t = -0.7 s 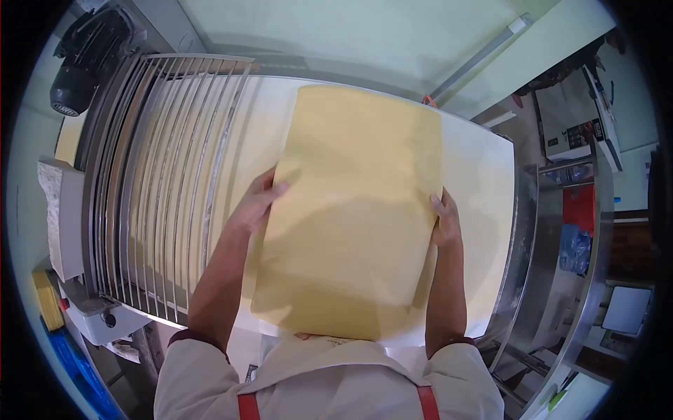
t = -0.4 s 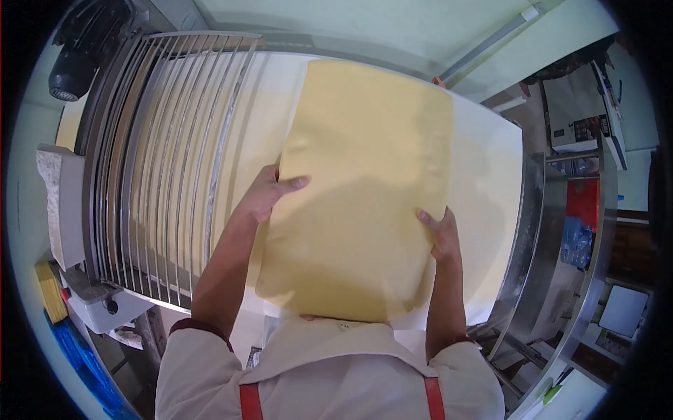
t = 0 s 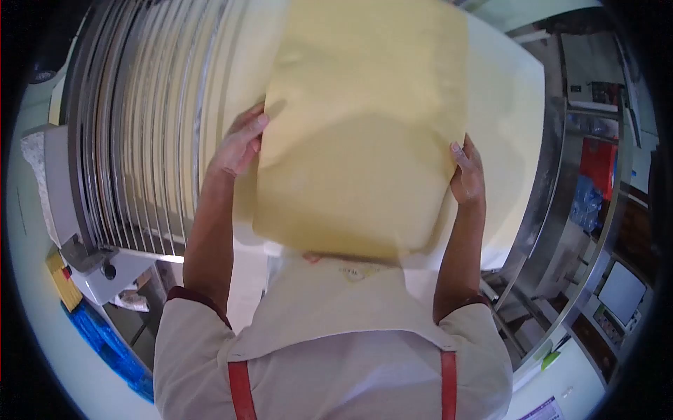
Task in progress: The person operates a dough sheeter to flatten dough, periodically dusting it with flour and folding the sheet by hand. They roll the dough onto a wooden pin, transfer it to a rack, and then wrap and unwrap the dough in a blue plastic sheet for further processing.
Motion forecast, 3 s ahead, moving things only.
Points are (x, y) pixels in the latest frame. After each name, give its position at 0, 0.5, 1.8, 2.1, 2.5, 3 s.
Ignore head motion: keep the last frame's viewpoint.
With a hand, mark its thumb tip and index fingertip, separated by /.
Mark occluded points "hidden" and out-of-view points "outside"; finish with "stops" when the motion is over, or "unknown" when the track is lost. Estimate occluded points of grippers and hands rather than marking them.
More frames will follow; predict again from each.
pale yellow dough sheet: (363, 118) (366, 130) (344, 142) (294, 164) (290, 170) (290, 170)
left hand: (270, 117)/(282, 110) (289, 184)/(288, 165) (278, 221)/(259, 190) (270, 249)/(244, 220) (275, 253)/(256, 228) (234, 306)/(217, 284)
right hand: (447, 150)/(443, 132) (443, 192)/(445, 177) (426, 204)/(452, 178) (275, 192)/(280, 149) (284, 220)/(281, 185) (38, 223)/(36, 217)

